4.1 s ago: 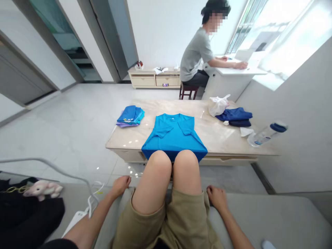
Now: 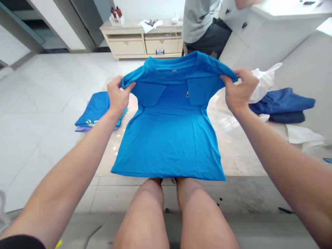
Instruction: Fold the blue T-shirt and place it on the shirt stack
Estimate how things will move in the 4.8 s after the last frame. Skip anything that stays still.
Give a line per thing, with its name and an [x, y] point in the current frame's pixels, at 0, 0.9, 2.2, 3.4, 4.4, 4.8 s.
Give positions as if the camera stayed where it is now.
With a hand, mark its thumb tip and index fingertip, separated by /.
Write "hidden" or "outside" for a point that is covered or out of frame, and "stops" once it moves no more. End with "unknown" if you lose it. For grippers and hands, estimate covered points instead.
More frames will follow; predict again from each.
bright blue T-shirt: [172, 118] [169, 150] stops
left hand: [134, 80]/[130, 85] [125, 171]/[128, 162] [140, 222]/[138, 216] [134, 222]/[132, 216] [116, 227]/[121, 220] [119, 219]/[123, 229]
right hand: [224, 74]/[223, 75] [223, 180]/[215, 172] [196, 222]/[195, 221] [190, 222]/[193, 210] [244, 218]/[237, 217] [213, 138]/[210, 142]

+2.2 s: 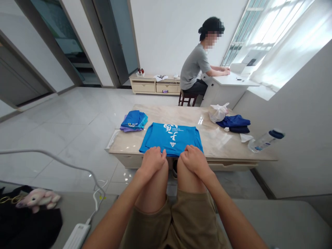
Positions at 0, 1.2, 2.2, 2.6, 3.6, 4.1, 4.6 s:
left hand: [164, 150]/[161, 155] [162, 148]/[159, 154] [156, 149]/[155, 153] [156, 149]/[156, 156] unknown
right hand: [185, 152]/[185, 155] [183, 152]/[184, 153] [203, 151]/[202, 154] [195, 132]/[194, 135] unknown

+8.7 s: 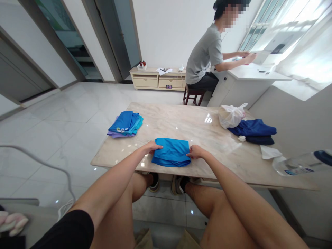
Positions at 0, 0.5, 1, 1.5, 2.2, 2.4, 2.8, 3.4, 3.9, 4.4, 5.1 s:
bright blue T-shirt: [171, 152] [151, 145] [102, 148] [120, 119] [122, 126] stops
left hand: [165, 147]/[159, 145] [151, 132]/[146, 132] [96, 131]/[90, 133] [116, 122]/[109, 124] [173, 186]/[170, 190] [172, 186]/[169, 190] [170, 185]/[169, 191] [169, 186]/[168, 194] [167, 186]/[165, 193] [167, 185]/[166, 191] [164, 186]/[165, 190]
right hand: [186, 158]/[191, 156] [180, 157]/[188, 158] [176, 159]/[180, 158] [178, 156]/[181, 157] [179, 158]/[181, 159] [180, 157]/[182, 159] [178, 162]/[179, 161] [178, 160]/[179, 158] stops

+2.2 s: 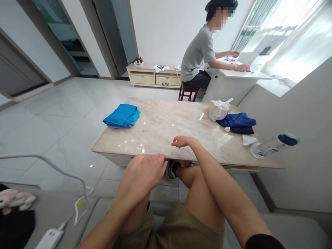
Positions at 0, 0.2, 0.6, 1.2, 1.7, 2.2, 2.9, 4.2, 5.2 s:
left hand: [164, 161]/[162, 165] [164, 161]/[161, 165] [162, 162]/[161, 167] [161, 161]/[160, 168] [159, 161]/[158, 167] [159, 161]/[159, 166] [157, 162]/[158, 166] [124, 117]/[122, 117] [127, 103]/[124, 99]
right hand: [172, 145]/[174, 147] [172, 144]/[174, 146] [171, 148]/[172, 148] [171, 146]/[172, 146] [170, 147]/[172, 146] [172, 146]/[173, 146] [172, 147]/[173, 147] [166, 142]/[169, 138] [164, 139]/[166, 136]

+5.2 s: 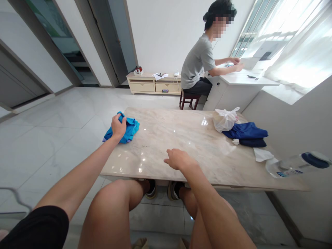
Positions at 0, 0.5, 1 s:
bright blue T-shirt: [122, 129] [169, 152] [153, 151]
left hand: [124, 116]/[121, 112] [162, 131]/[164, 128] [149, 129]/[148, 130]
right hand: [166, 159]/[168, 155] [175, 143]/[175, 140] [187, 143]/[183, 144]

